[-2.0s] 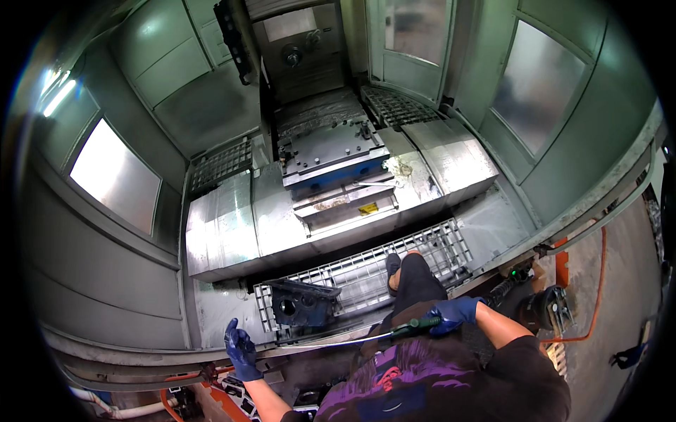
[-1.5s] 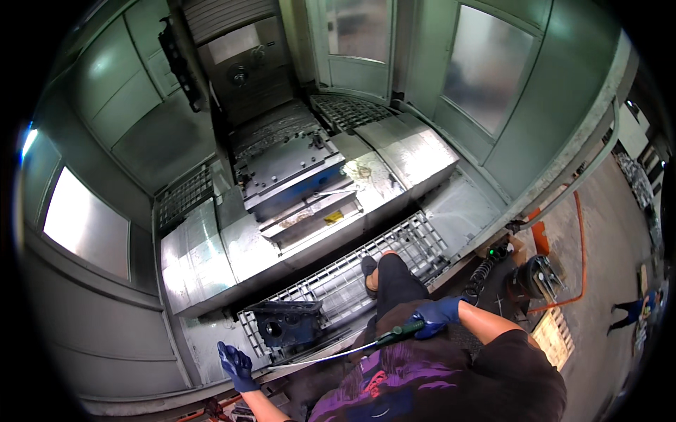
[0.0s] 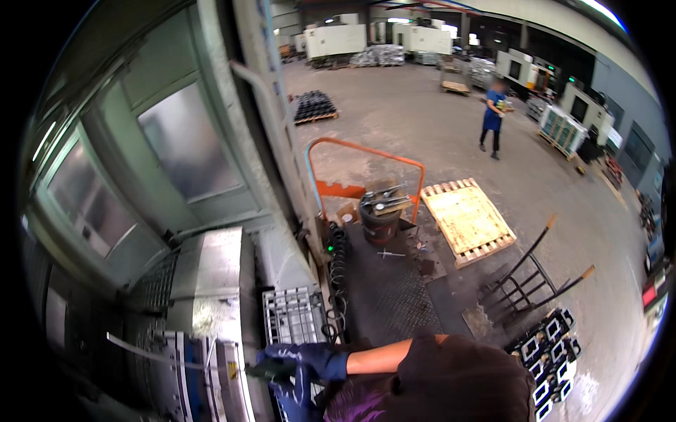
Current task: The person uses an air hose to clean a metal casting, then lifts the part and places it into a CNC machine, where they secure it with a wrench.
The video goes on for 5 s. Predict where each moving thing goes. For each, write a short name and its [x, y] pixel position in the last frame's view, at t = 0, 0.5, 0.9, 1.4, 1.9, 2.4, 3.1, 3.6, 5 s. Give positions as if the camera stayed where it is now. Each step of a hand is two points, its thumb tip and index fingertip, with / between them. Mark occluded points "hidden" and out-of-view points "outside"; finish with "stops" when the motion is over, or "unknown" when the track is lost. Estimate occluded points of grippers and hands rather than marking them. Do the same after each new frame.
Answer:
green air blow gun with long metal nozzle: [268, 370] [331, 247] [298, 210] [304, 232] hidden hidden hidden hidden hidden
left hand: [298, 367]/[279, 354] outside outside outside outside outside unknown
right hand: [280, 356]/[266, 349] [325, 267]/[327, 262] [293, 224]/[293, 217] [301, 240]/[310, 235] [301, 243]/[307, 244] [320, 306]/[319, 304] [299, 303]/[298, 304] [199, 345]/[202, 345] outside

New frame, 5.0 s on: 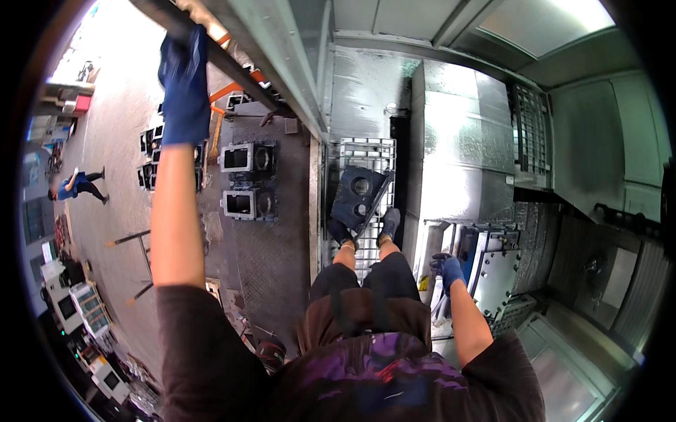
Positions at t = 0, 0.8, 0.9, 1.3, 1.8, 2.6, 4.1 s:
dark blue metal gearbox casting: [359, 197] [361, 202] [362, 205] [370, 207] [379, 207] [381, 213] [446, 333]
left hand: [207, 46]/[197, 26] [322, 232]/[334, 237] [325, 231]/[338, 233] [331, 217]/[344, 216] [344, 219]/[349, 224] [355, 246]/[359, 248] [435, 275]/[424, 278]
right hand: [440, 256]/[433, 255] [366, 160]/[371, 164] [358, 162]/[365, 165] [352, 166]/[351, 164] [358, 167]/[360, 167] [377, 189]/[383, 190] [442, 366]/[433, 361]

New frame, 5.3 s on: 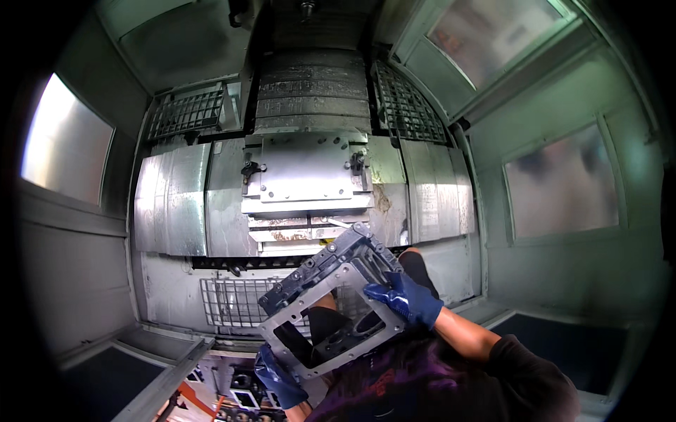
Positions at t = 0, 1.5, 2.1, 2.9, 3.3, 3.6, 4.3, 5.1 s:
dark blue metal gearbox casting: [332, 306] [305, 158] [308, 160] [305, 144] [308, 153] [311, 155] [304, 159] [313, 162]
left hand: [264, 353]/[277, 353] [255, 141]/[259, 149] [253, 153]/[252, 158] [265, 155]/[251, 158] [260, 156]/[251, 159] [261, 158]/[251, 156] [270, 154]/[258, 154] [268, 155]/[274, 150]
right hand: [369, 293]/[372, 283] [349, 161]/[344, 165] [355, 157]/[353, 160] [367, 134]/[367, 137] [336, 152]/[344, 147] [341, 159]/[349, 153] [364, 148]/[358, 156] [387, 132]/[377, 148]

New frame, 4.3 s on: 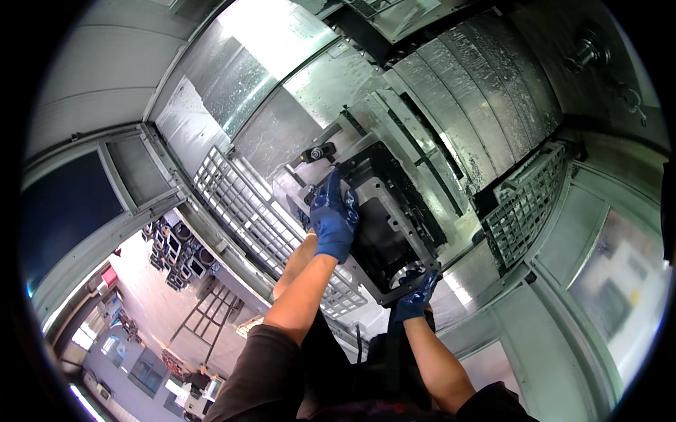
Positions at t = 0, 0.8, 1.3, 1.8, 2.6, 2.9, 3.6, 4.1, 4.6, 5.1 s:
left hand: [347, 192]/[337, 172] [348, 183]/[361, 180] [355, 190]/[352, 198] [354, 185]/[348, 188] [335, 184]/[338, 183] [318, 179]/[321, 175] [304, 169]/[301, 168] [304, 167]/[304, 170] [316, 168]/[319, 180] [312, 168]/[315, 179]
right hand: [435, 269]/[423, 266] [466, 284]/[444, 278] [479, 277]/[455, 275] [475, 274]/[450, 270] [419, 258]/[409, 260] [427, 262]/[419, 256] [415, 265]/[414, 252] [419, 262]/[416, 250] stops

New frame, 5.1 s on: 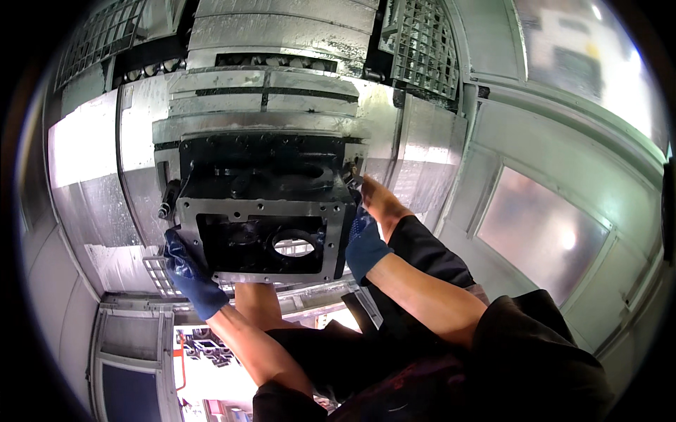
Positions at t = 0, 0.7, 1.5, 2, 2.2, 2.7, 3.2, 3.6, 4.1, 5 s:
dark blue metal gearbox casting: [264, 214] [270, 220] [263, 211] [262, 210] [259, 209] [259, 211] [267, 210] [264, 206] [277, 185] [278, 183]
left hand: [166, 234]/[181, 234] [182, 244]/[191, 238] [165, 232]/[181, 242] [165, 234]/[178, 231] [164, 235]/[170, 226] [161, 234]/[175, 244] [182, 238]/[177, 230] [189, 213]/[199, 216] [201, 200]/[209, 209] [191, 199]/[202, 206]
right hand: [347, 191]/[333, 185] [376, 200]/[360, 203] [347, 191]/[334, 187] [341, 202]/[329, 195] [339, 200]/[327, 193] [335, 208]/[322, 203] [353, 186]/[337, 186] [369, 165]/[360, 175] [381, 146]/[371, 154] [380, 149]/[369, 152]

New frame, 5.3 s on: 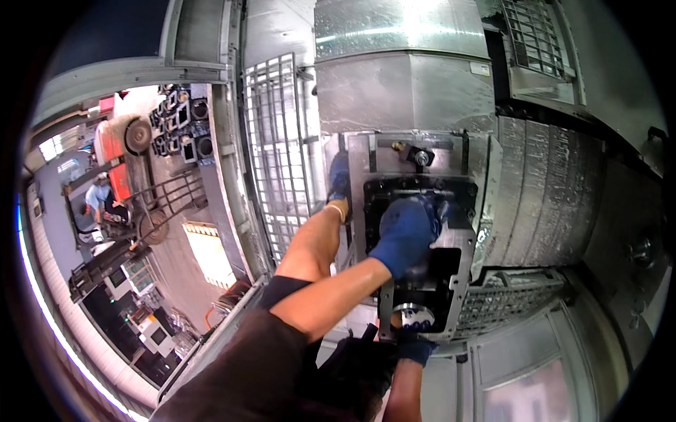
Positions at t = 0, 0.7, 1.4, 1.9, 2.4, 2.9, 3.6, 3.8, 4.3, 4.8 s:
left hand: [442, 211]/[429, 214] [441, 213]/[430, 210] [430, 204]/[421, 195] [428, 186]/[421, 198] [428, 185]/[427, 184] [439, 192]/[435, 194] [411, 184]/[416, 177] [423, 195]/[412, 191] [440, 213]/[428, 208] [435, 212]/[430, 205]
right hand: [425, 321]/[424, 311] [451, 320]/[435, 304] [434, 312]/[426, 306] [423, 308]/[424, 296] [419, 311]/[412, 290] [420, 309]/[411, 286] [416, 306]/[418, 296] [428, 307]/[422, 300] [443, 317]/[434, 308] [438, 315]/[430, 305]

